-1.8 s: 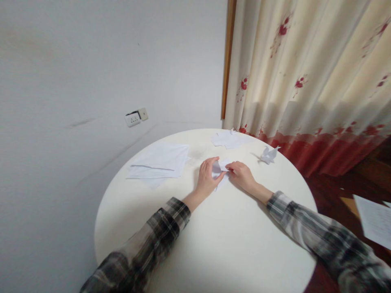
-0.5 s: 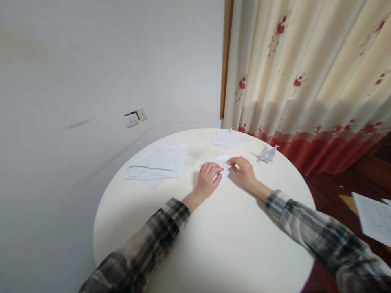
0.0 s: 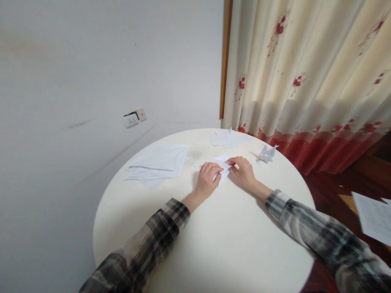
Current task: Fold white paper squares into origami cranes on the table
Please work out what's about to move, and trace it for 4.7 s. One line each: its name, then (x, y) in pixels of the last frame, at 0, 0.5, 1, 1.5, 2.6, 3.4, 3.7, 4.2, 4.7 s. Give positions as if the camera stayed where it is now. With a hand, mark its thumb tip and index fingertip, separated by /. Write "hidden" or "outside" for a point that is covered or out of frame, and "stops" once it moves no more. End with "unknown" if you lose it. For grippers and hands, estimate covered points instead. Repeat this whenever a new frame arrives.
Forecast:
partly folded white origami paper: (224, 167) (224, 169) (224, 168) (224, 169) (225, 169) (222, 173) (222, 176) (221, 178) (221, 180)
left hand: (219, 173)/(222, 171) (221, 173)/(223, 172) (222, 173)/(224, 172) (221, 174)/(224, 172) (221, 174)/(224, 172) (227, 177)/(225, 169) (224, 176)/(226, 175) stops
right hand: (234, 167)/(228, 163) (234, 167)/(228, 164) (235, 168)/(228, 164) (234, 168)/(228, 164) (234, 168)/(227, 164) (231, 170)/(224, 168) (231, 170)/(225, 168) (229, 170)/(224, 170) (226, 171)/(223, 172)

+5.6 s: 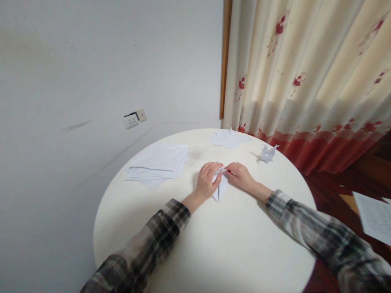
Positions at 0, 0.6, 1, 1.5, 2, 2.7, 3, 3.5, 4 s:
partly folded white origami paper: (221, 181) (219, 173) (219, 174) (219, 175) (219, 175) (219, 175) (219, 175) (220, 173) (220, 172)
left hand: (220, 174)/(224, 168) (209, 170)/(211, 164) (212, 172)/(214, 167) (212, 174)/(213, 166) (214, 174)/(214, 167) (213, 175)/(214, 166) (213, 175)/(214, 166) (209, 165)/(211, 166) (211, 165)/(215, 167)

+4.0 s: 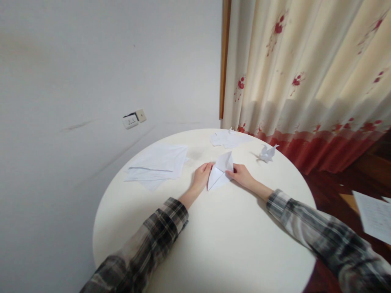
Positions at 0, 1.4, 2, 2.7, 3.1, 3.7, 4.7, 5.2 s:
left hand: (210, 164)/(215, 167) (216, 173)/(219, 173) (218, 176)/(223, 175) (219, 178)/(225, 176) (216, 174)/(222, 173) (222, 174)/(224, 173) (218, 173)/(216, 170) (214, 172)/(217, 167)
right hand: (227, 171)/(228, 174) (226, 172)/(227, 174) (226, 172)/(228, 175) (226, 174)/(228, 175) (226, 174)/(229, 174) (228, 171)/(230, 172) (232, 165)/(231, 166) (233, 164)/(232, 165)

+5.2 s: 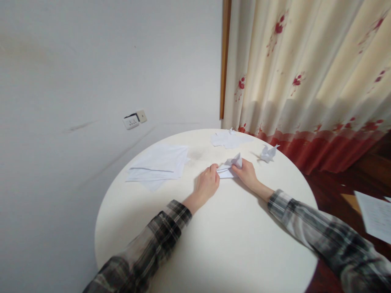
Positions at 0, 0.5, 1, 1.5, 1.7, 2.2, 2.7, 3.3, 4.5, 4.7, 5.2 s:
partly folded white origami paper: (227, 169) (227, 169) (230, 169) (226, 177) (225, 177) (226, 178) (226, 178) (226, 178) (229, 176) (229, 176) (230, 172)
left hand: (215, 173)/(218, 168) (214, 175)/(218, 168) (221, 179)/(227, 174) (215, 174)/(220, 168) (215, 176)/(220, 169) (219, 179)/(222, 170) (219, 177)/(221, 171) (220, 178)/(221, 171) (218, 181)/(228, 182) (219, 182)/(229, 185) (220, 182)/(228, 187)
right hand: (234, 165)/(234, 166) (235, 165)/(234, 165) (235, 165)/(235, 166) (228, 171)/(227, 170) (228, 173)/(226, 172) (229, 177)/(225, 174) (227, 179)/(225, 172) (226, 178)/(224, 172) (229, 174)/(228, 167) (230, 173)/(230, 168) (233, 169)/(234, 166)

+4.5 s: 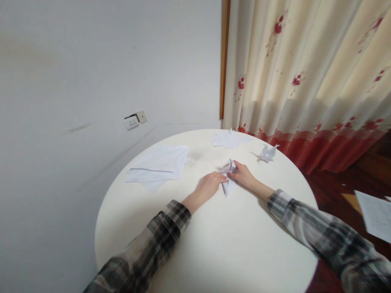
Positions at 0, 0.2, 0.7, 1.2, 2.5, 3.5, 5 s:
left hand: (218, 181)/(228, 183) (219, 182)/(229, 185) (220, 182)/(228, 188) (219, 183)/(225, 190) (222, 176)/(221, 174) (219, 175)/(218, 175) (219, 174)/(218, 177)
right hand: (229, 174)/(228, 167) (230, 173)/(229, 168) (233, 169)/(234, 166) (235, 168)/(237, 164) (226, 175)/(225, 167) (233, 168)/(229, 166) (227, 174)/(225, 168)

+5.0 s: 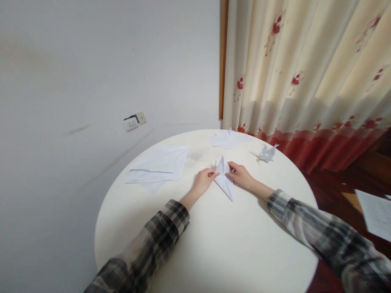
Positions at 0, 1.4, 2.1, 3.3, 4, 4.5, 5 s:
left hand: (218, 174)/(217, 177) (221, 177)/(219, 178) (223, 176)/(222, 176) (225, 177)/(228, 174) (224, 177)/(227, 176) (226, 177)/(226, 177) (221, 172)/(221, 173)

